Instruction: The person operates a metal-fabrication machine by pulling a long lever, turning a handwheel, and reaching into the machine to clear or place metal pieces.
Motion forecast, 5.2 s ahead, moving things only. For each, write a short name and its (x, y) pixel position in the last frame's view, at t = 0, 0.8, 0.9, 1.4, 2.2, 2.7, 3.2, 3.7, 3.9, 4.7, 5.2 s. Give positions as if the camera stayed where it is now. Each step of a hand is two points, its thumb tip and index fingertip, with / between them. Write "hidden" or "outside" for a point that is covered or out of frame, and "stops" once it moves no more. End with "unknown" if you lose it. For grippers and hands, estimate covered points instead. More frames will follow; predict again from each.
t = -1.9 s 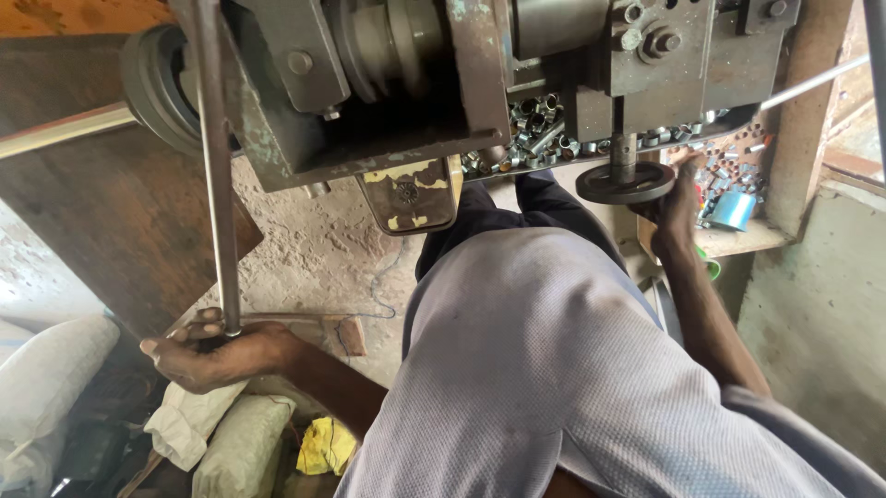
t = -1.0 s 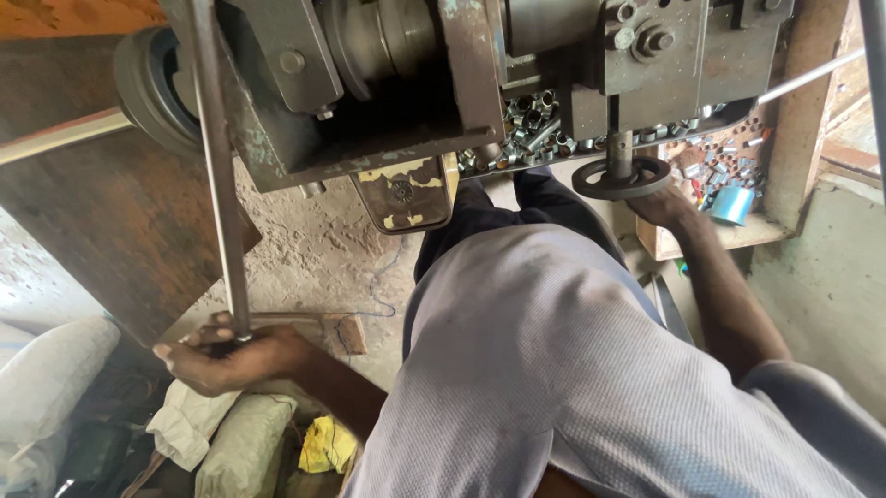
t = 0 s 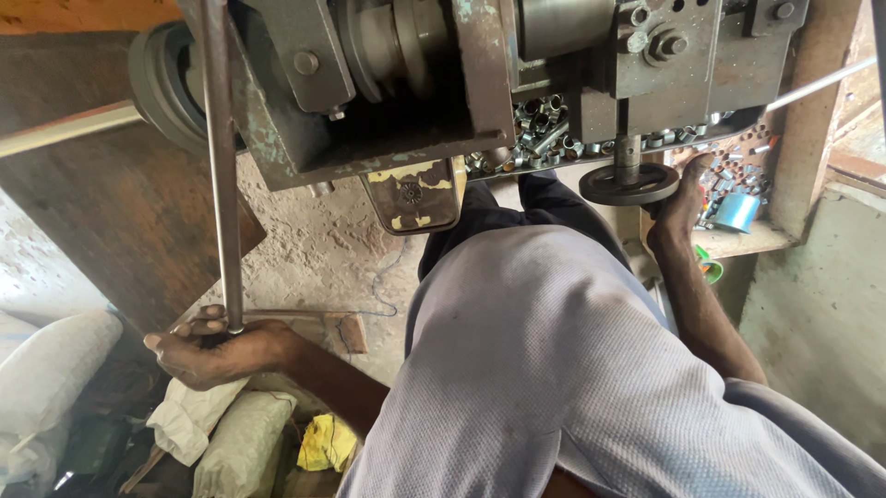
left hand: (146, 345)/(192, 333) (145, 345)/(189, 339) (150, 349)/(193, 344) (141, 355)/(189, 343) (141, 343)/(185, 337) (141, 347)/(191, 339) (151, 346)/(196, 341) (191, 336)/(156, 334) (146, 339)/(195, 335) (143, 342)/(189, 338) (153, 343)/(195, 336)
right hand: (710, 160)/(647, 172) (637, 190)/(628, 182) (649, 210)/(627, 212) (587, 196)/(587, 196) (709, 163)/(647, 167) (706, 157)/(644, 166) (663, 193)/(645, 194) (599, 187)/(604, 192) (629, 216)/(609, 232) (709, 160)/(647, 170) (629, 194)/(618, 205)

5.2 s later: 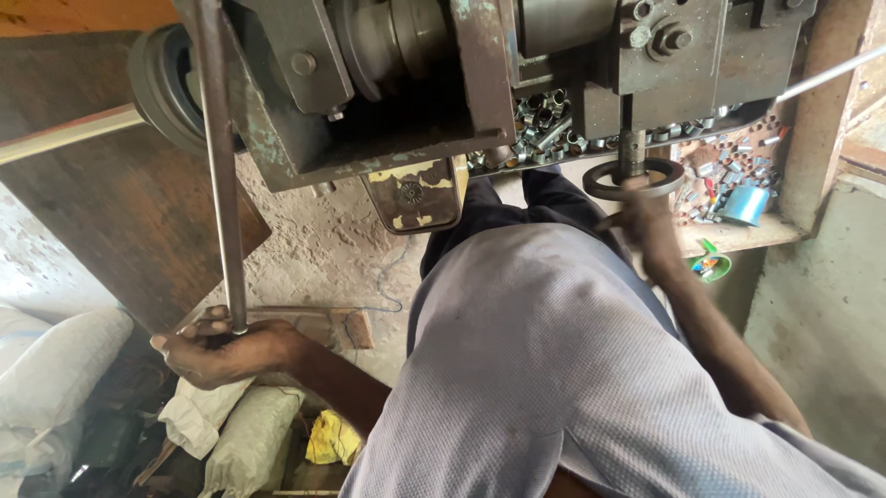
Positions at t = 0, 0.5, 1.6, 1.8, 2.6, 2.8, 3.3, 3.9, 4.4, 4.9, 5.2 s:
left hand: (157, 343)/(198, 335) (156, 347)/(193, 338) (150, 339)/(198, 334) (148, 340)/(196, 333) (158, 344)/(202, 334) (201, 321)/(168, 337) (157, 343)/(202, 328) (155, 343)/(203, 333) (155, 345)/(202, 331) (163, 339)/(204, 333) (179, 347)/(180, 318)
right hand: (632, 188)/(621, 199) (602, 207)/(586, 216) (713, 154)/(656, 161) (713, 150)/(651, 161) (665, 187)/(654, 188) (584, 208)/(591, 213) (615, 213)/(606, 227) (712, 154)/(653, 159) (713, 145)/(648, 155) (649, 184)/(636, 184) (595, 193)/(585, 192)

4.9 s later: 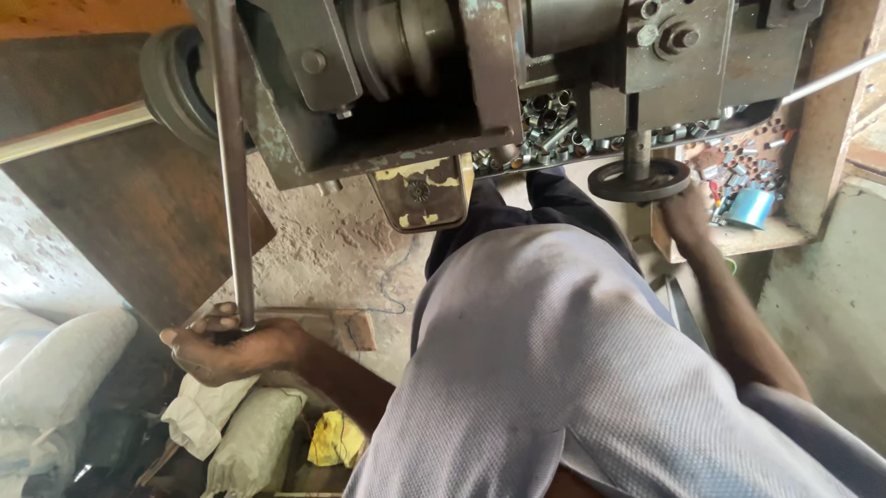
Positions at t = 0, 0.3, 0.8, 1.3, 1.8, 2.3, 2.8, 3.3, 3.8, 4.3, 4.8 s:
long steel lever: (234, 158) (238, 156) (233, 156) (236, 154) (237, 155) (234, 153) (231, 164) (255, 171) (291, 204) (303, 277) (302, 274)
dark metal handwheel: (638, 180) (639, 176) (640, 179) (641, 178) (643, 177) (643, 174) (634, 180) (622, 172) (612, 204) stops
left hand: (172, 337)/(212, 332) (187, 346)/(188, 317) (160, 341)/(205, 332) (163, 341)/(205, 326) (166, 340)/(211, 331) (169, 340)/(207, 328) (171, 345)/(213, 338) (248, 328)/(274, 317) (329, 319)/(313, 291) (339, 320)/(319, 295) (353, 314)/(314, 292)
right hand: (654, 191)/(641, 191) (601, 199)/(591, 199) (665, 205)/(648, 215) (720, 161)/(661, 165) (725, 153)/(658, 164) (597, 192)/(591, 197) (638, 183)/(627, 184) (608, 185)/(602, 176) (653, 215)/(678, 210) (712, 56)/outside (683, 27)/outside

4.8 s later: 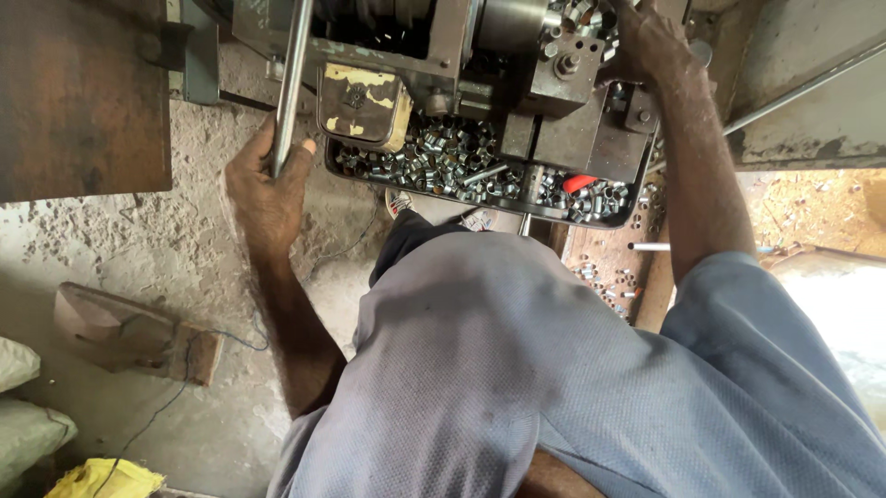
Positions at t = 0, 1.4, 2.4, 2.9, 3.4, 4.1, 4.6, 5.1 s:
long steel lever: (292, 76) (294, 83) (299, 81) (299, 82) (298, 78) (304, 64) (301, 57) (298, 38)
left hand: (310, 145)/(286, 108) (307, 145)/(289, 110) (308, 143)/(293, 114) (312, 148)/(291, 117) (311, 149)/(291, 118) (314, 158)/(296, 137) (313, 157)/(299, 143) (308, 153)/(296, 145)
right hand: (591, 89)/outside (583, 18)/(583, 4) (577, 20)/(574, 14) (583, 29)/(569, 18) (569, 18)/(562, 12) (559, 33)/(563, 22) (647, 6)/(633, 26) (601, 44)/(612, 23)

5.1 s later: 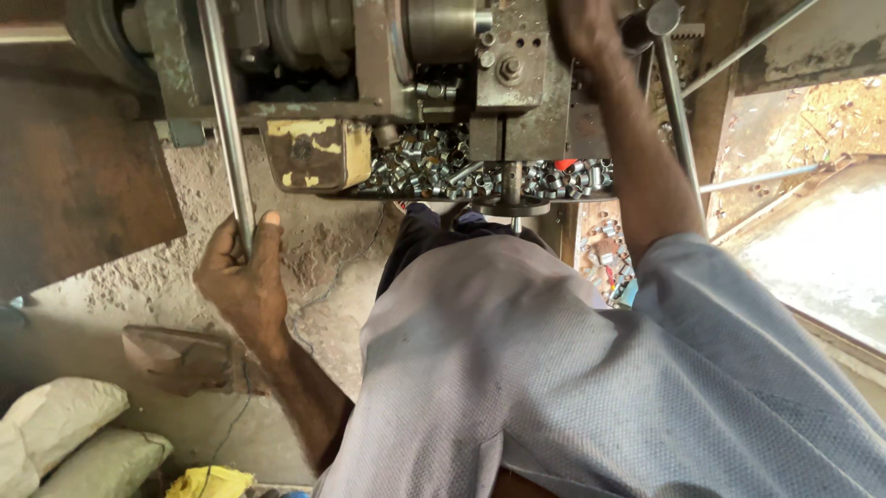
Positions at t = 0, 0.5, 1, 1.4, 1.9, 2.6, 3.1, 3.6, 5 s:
long steel lever: (226, 113) (214, 89) (214, 82) (211, 87) (230, 138) (235, 160) (240, 176) (240, 193) (238, 169)
short metal rod: (467, 172) (467, 172) (467, 172) (467, 172) (467, 172) (467, 172) (471, 180) (479, 189) (451, 157)
left hand: (269, 221)/(256, 215) (263, 214)/(247, 202) (262, 213)/(249, 202) (257, 214)/(249, 212) (261, 219)/(253, 216) (259, 248)/(259, 218) (259, 276)/(269, 242) (264, 289)/(268, 250) (267, 284)/(268, 243)
right hand: outside (571, 81)/(596, 50) (603, 28)/(602, 21) (555, 32)/(560, 22) (557, 108)/(572, 94) (485, 240)/(483, 244) (450, 193)/(461, 179) (470, 189)/(485, 187) (445, 164)/(464, 166)

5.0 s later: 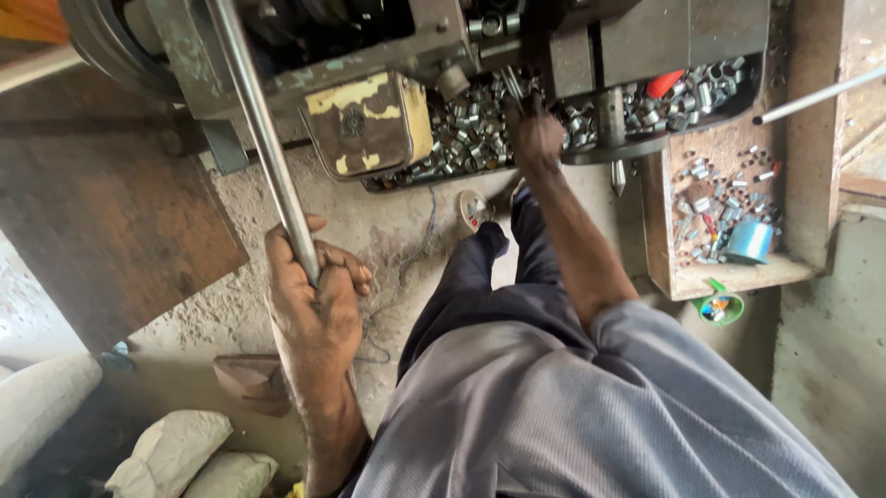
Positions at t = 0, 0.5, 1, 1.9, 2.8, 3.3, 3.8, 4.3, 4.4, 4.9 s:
long steel lever: (263, 131) (262, 131) (259, 137) (266, 148) (262, 142) (265, 158) (274, 165) (278, 166) (279, 169) (272, 103)
short metal rod: (515, 91) (510, 86) (503, 97) (517, 98) (526, 78) (517, 96) (533, 93) (529, 96) (528, 102) (610, 188)
left hand: (329, 278)/(320, 225) (327, 278)/(321, 223) (327, 287)/(319, 232) (328, 286)/(321, 233) (330, 295)/(323, 244) (330, 296)/(322, 241) (334, 292)/(328, 242) (336, 289)/(330, 239) (335, 289)/(331, 241) (352, 269)/(343, 218)
right hand: (510, 101)/(532, 99) (506, 94)/(509, 91) (500, 97)/(513, 110) (510, 119)/(521, 126) (525, 83)/(521, 69) (513, 104)/(527, 117) (525, 105)/(543, 102) (522, 115)/(534, 124) (529, 126)/(537, 146) (601, 193)/(604, 199)

